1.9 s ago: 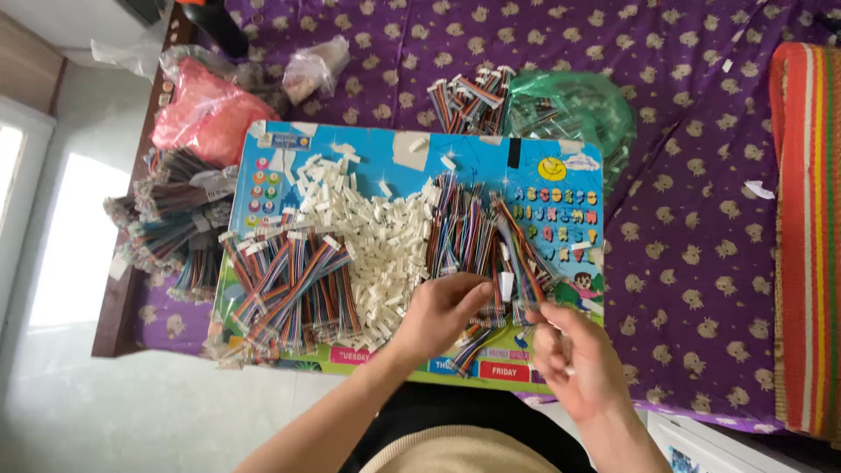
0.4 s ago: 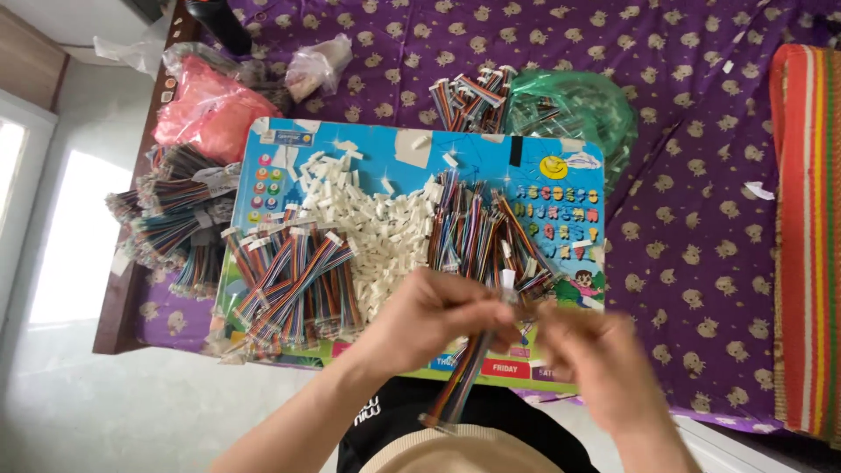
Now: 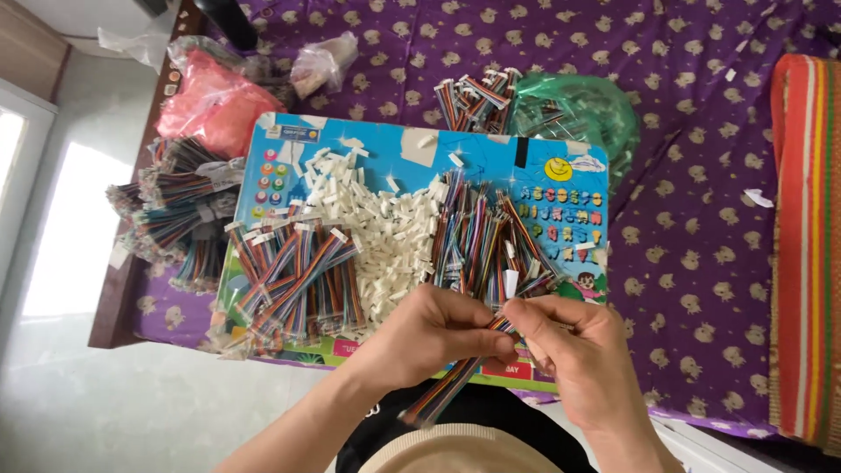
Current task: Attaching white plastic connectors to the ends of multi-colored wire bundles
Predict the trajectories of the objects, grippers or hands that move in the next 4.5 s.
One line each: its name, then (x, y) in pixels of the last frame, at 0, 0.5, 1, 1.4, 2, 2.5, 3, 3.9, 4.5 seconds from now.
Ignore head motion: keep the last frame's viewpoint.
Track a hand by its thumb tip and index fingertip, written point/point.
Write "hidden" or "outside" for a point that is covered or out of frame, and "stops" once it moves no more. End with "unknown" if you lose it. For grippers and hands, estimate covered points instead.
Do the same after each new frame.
multi-colored wire bundle: (459, 372) (456, 379) (450, 367) (444, 364) (434, 381) (418, 386) (418, 379) stops
handful of white plastic connectors: hidden (537, 360) (527, 350) (541, 348) (527, 345) (534, 347) (548, 368) (546, 357) (538, 358)
left hand: (512, 345)/(507, 357) (505, 349)/(512, 354) (496, 326)/(501, 344) (486, 330)/(489, 350) (487, 357)/(487, 374) (483, 380)/(479, 395) (485, 373)/(480, 388) (485, 369)/(474, 387) (486, 365)/(472, 386)
right hand: (512, 309)/(505, 332) (517, 313)/(529, 344) (526, 297)/(484, 305) (526, 314)/(508, 301) (500, 339)/(494, 332) (510, 358)/(495, 349) (516, 360)/(500, 350) (506, 364)/(495, 359) (493, 361)/(489, 355)

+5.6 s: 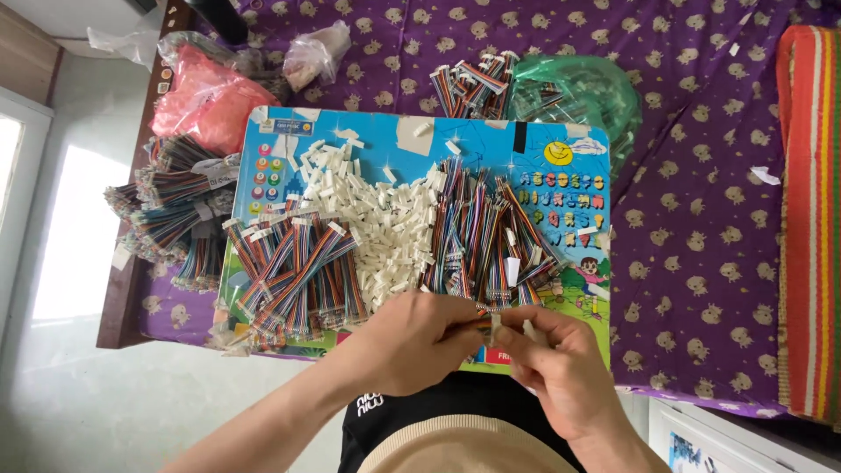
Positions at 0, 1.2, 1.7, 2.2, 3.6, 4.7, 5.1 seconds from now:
multi-colored wire bundle: (427, 342) (304, 261) stops
multi-colored wire bundle: hidden (501, 254) (525, 265) (501, 257) (467, 361) (439, 353) (425, 361)
handful of white plastic connectors: (534, 332) hidden hidden hidden (538, 347) (521, 327) (520, 346)
white plastic connector: (495, 325) (328, 218) (328, 218) hidden hidden hidden hidden
left hand: (475, 332)/(455, 352) (464, 302)/(461, 295) (519, 271)/(519, 269) (499, 286)/(508, 297) (517, 334)/(515, 347) (479, 321)/(489, 333) (477, 340)/(484, 355)
right hand: (498, 335)/(494, 322) (496, 299)/(504, 303) (531, 321)/(535, 356) (499, 341)/(507, 354) (526, 294)/(503, 305) (541, 294)/(503, 282) (498, 319)/(482, 318)

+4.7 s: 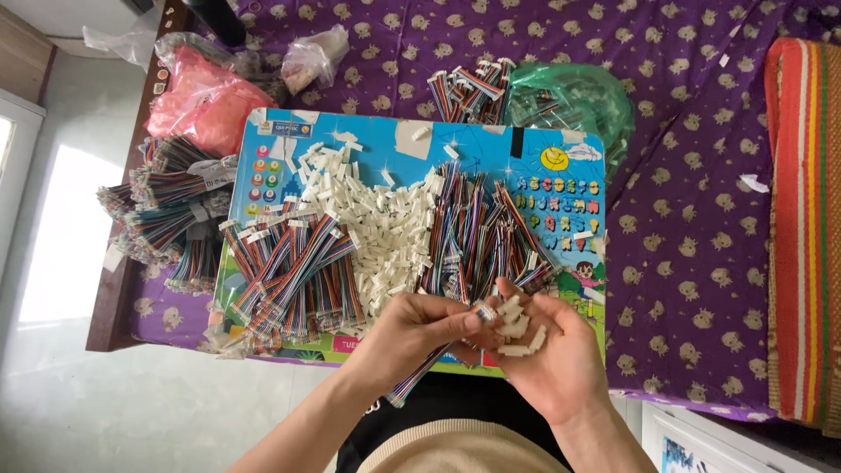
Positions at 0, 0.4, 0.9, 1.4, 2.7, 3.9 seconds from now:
multi-colored wire bundle: (439, 355) (423, 363) (413, 373) (413, 369) (420, 361) (423, 356)
handful of white plastic connectors: (519, 330) (519, 349) (551, 360) (551, 359) (554, 346) (535, 350)
left hand: (479, 323)/(488, 335) (477, 342)/(484, 357) (477, 366)/(469, 382) (479, 360)/(470, 377) (489, 360)/(477, 374) (477, 345)/(457, 377)
right hand: (539, 297)/(502, 285) (498, 321)/(482, 320) (505, 351)/(491, 342) (508, 353)/(499, 343) (508, 356)/(497, 350) (489, 350)/(487, 347)

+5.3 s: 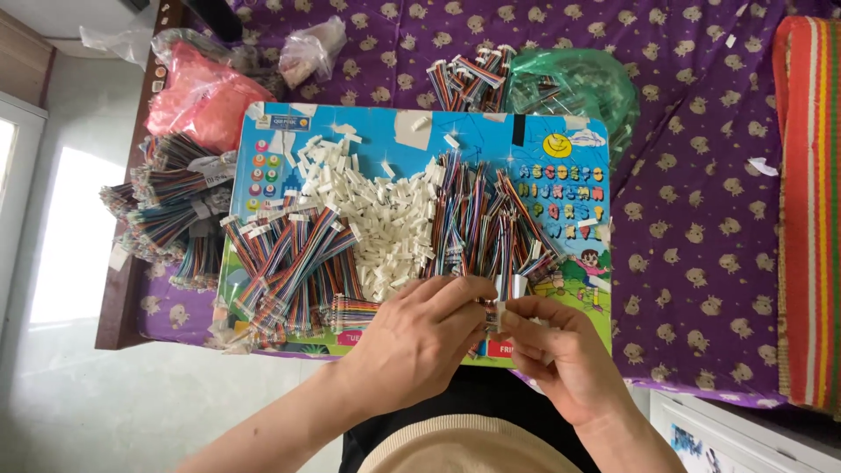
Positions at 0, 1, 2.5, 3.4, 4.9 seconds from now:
multi-colored wire bundle: (414, 315) (306, 265) stops
multi-colored wire bundle: hidden (501, 267) (500, 287) (464, 350) (431, 352)
white plastic connector: (501, 317) (355, 228) stops
left hand: (487, 325)/(484, 317) (496, 297)/(526, 295) (514, 277)/(530, 296) (522, 316)/(522, 331) (484, 337)/(490, 355)
right hand: (504, 320)/(502, 319) (515, 325)/(498, 323) (512, 345)/(544, 384) (536, 286)/(515, 292) (508, 329)/(493, 318)

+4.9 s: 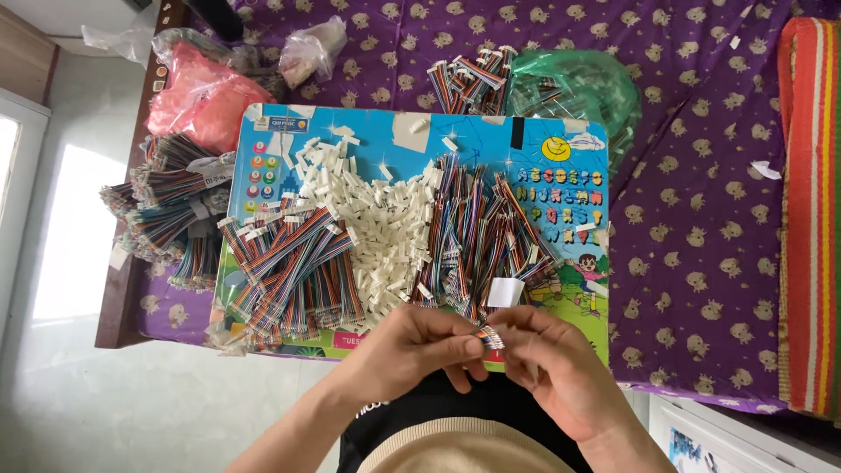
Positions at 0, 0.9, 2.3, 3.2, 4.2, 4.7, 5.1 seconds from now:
multi-colored wire bundle: (427, 361) (404, 380) (412, 377) (421, 365) (426, 372) stops
handful of white plastic connectors: hidden (542, 383) (549, 356) (545, 353) (545, 349) stops
white plastic connector: hidden (490, 359) (496, 356) (497, 348) (501, 348) stops
left hand: (480, 347)/(486, 365) (472, 375)/(467, 389) (485, 367)/(476, 385) (488, 353)/(469, 381) (470, 335)/(463, 353) (468, 328)/(432, 349) (472, 325)/(447, 350)
right hand: (505, 338)/(491, 327) (504, 358)/(487, 350) (491, 361)/(482, 355) (494, 353)/(491, 347) (505, 348)/(500, 337) stops

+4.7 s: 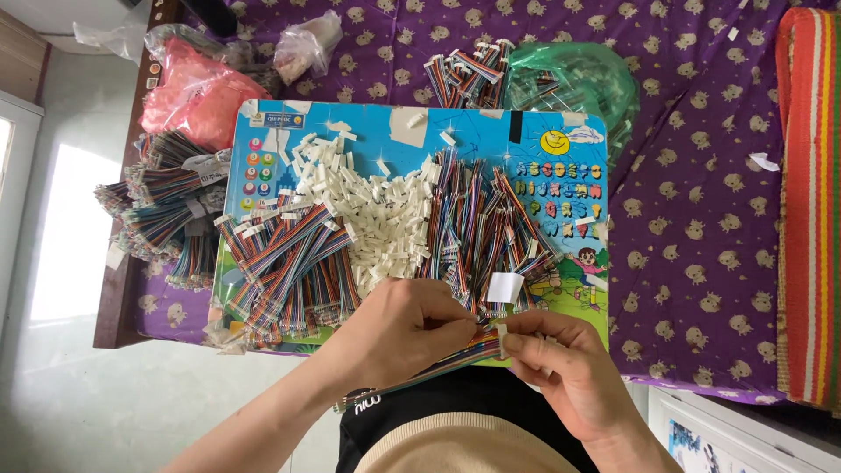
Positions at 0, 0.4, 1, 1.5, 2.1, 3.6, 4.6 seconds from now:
multi-colored wire bundle: (423, 372) (429, 367) (426, 359) (289, 232) stops
multi-colored wire bundle: hidden hidden hidden (458, 249) (448, 250) (463, 367) (450, 355)
white plastic connector: (502, 340) (506, 339) (496, 338) (323, 187) stops
left hand: (468, 324)/(432, 346) (472, 321)/(447, 346) (468, 327)/(442, 346) (373, 241)/(362, 219) (446, 308)/(440, 307) (504, 335)/(510, 340) (496, 315)/(503, 331)
right hand: (510, 342)/(503, 331) (508, 345)/(500, 333) (495, 343)/(494, 337) (455, 294)/(479, 295) (447, 287)/(449, 318) (517, 294)/(496, 302) (524, 292)/(538, 351)

